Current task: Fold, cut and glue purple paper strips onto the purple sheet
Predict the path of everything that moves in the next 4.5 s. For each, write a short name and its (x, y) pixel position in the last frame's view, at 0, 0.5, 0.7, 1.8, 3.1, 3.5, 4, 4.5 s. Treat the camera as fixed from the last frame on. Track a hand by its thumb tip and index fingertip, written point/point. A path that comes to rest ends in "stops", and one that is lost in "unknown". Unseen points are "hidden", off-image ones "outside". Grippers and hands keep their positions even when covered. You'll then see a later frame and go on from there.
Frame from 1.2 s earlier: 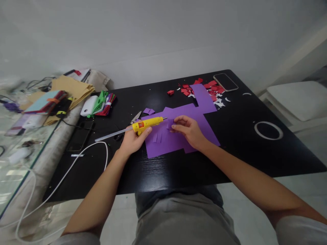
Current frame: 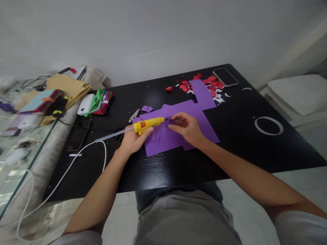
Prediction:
yellow hot glue gun: (147, 125) (147, 124) (147, 124) (150, 126) (140, 120) stops
small folded purple paper strip: (168, 122) (168, 122) (168, 121) (170, 122) (169, 122) (165, 128) stops
left hand: (152, 129)/(147, 134) (152, 129)/(149, 131) (152, 128)/(149, 131) (154, 131)/(153, 131) (134, 128)/(135, 120) (155, 128)/(155, 125) (161, 129)/(160, 131) (162, 132)/(159, 135)
right hand: (168, 127)/(172, 120) (167, 127)/(172, 120) (167, 126)/(172, 119) (171, 121)/(173, 115) (169, 122)/(173, 120) (163, 133)/(172, 127) stops

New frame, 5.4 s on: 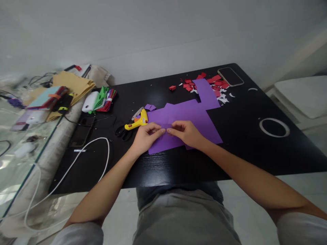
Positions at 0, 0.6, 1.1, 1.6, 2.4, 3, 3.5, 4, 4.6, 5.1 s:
left hand: (167, 131)/(163, 133) (166, 130)/(162, 132) (165, 129)/(161, 132) (168, 131)/(160, 136) (164, 128)/(162, 132) (159, 123)/(157, 127) (162, 125)/(159, 129) (165, 128)/(162, 131) (164, 130)/(163, 131) (162, 128)/(160, 131)

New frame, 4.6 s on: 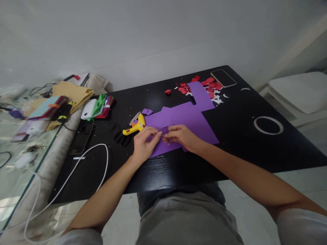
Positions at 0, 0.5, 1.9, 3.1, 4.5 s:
right hand: (163, 136)/(168, 137) (164, 135)/(167, 137) (165, 136)/(164, 136) (161, 135)/(163, 135) (163, 133)/(166, 128)

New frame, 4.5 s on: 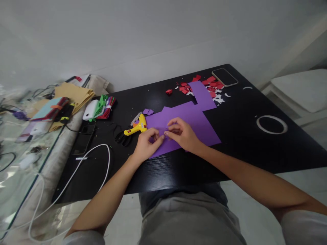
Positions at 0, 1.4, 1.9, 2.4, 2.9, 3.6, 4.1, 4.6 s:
yellow hot glue gun: (141, 125) (141, 125) (141, 124) (146, 122) (151, 127) (151, 127) (150, 126) (153, 129)
small folded purple paper strip: (163, 131) (167, 127) (169, 125) stops
left hand: (164, 137)/(160, 138) (154, 134)/(154, 122) (135, 130)/(136, 122) (147, 128)/(146, 127) (154, 131)/(150, 134) (154, 130)/(149, 135) (154, 131)/(152, 130) (156, 133)/(149, 137)
right hand: (164, 134)/(167, 128) (164, 133)/(168, 129) (168, 126)/(171, 122) (170, 123)/(174, 119) (170, 124)/(173, 119) (169, 125)/(172, 120) (170, 123)/(173, 119) (171, 120)/(174, 118)

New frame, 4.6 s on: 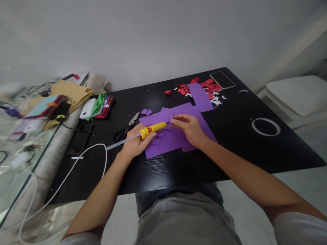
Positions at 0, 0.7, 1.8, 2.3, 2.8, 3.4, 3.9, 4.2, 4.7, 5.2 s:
yellow hot glue gun: (151, 129) (149, 125) (138, 124) stops
small folded purple paper strip: (170, 125) (169, 124) (165, 127) (163, 129) (164, 131) stops
left hand: (154, 133)/(148, 137) (152, 130)/(149, 130) (150, 128)/(153, 127) (157, 128)/(160, 129) (161, 131)/(161, 132) (163, 133)/(158, 138) (162, 133)/(158, 138) (163, 134)/(157, 139) stops
right hand: (170, 120)/(173, 118) (170, 122)/(172, 118) (164, 132)/(169, 125) (162, 134)/(169, 130) (160, 138)/(170, 131) (163, 131)/(166, 129) (163, 132)/(166, 136) (162, 133)/(165, 137) (162, 135)/(166, 136) (160, 136)/(166, 138)

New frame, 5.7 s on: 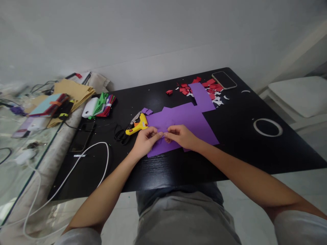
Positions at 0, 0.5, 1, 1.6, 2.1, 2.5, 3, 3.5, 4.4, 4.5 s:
left hand: (165, 133)/(157, 138) (162, 132)/(158, 138) (153, 126)/(150, 133) (156, 129)/(153, 135) stops
right hand: (161, 135)/(167, 139) (160, 138)/(166, 141) (167, 129)/(169, 134) (165, 130)/(166, 131) (166, 129)/(166, 128) (172, 121)/(169, 122) (184, 124)/(177, 126) (175, 126)/(177, 123) (176, 125)/(178, 124) (178, 123)/(177, 124)

